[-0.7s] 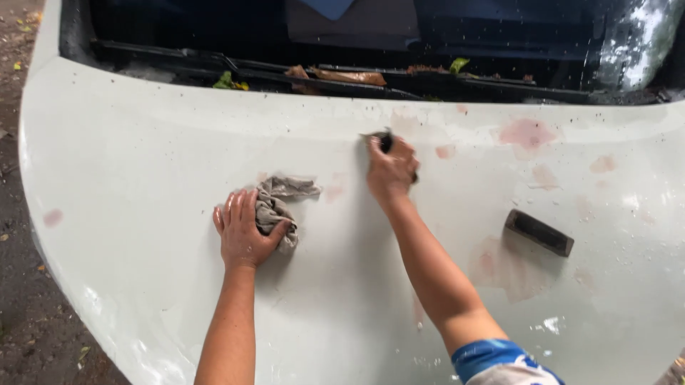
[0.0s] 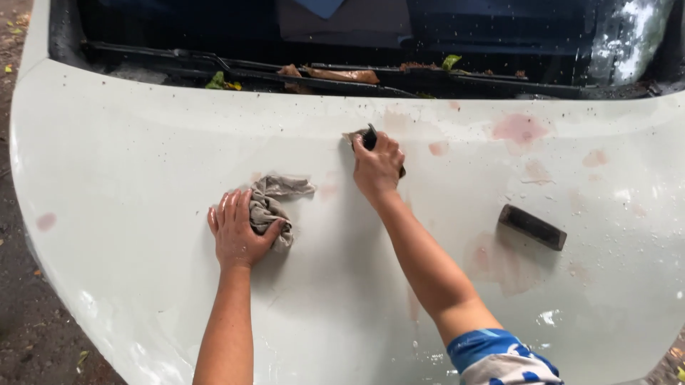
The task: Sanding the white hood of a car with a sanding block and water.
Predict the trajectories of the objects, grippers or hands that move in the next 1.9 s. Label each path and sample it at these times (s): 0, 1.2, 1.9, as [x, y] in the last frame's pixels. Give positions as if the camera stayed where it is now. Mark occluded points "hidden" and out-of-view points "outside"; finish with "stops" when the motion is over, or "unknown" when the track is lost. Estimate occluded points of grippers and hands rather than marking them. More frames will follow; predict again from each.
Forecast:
black sanding block with sandpaper: [378, 148] [393, 149] [387, 146]

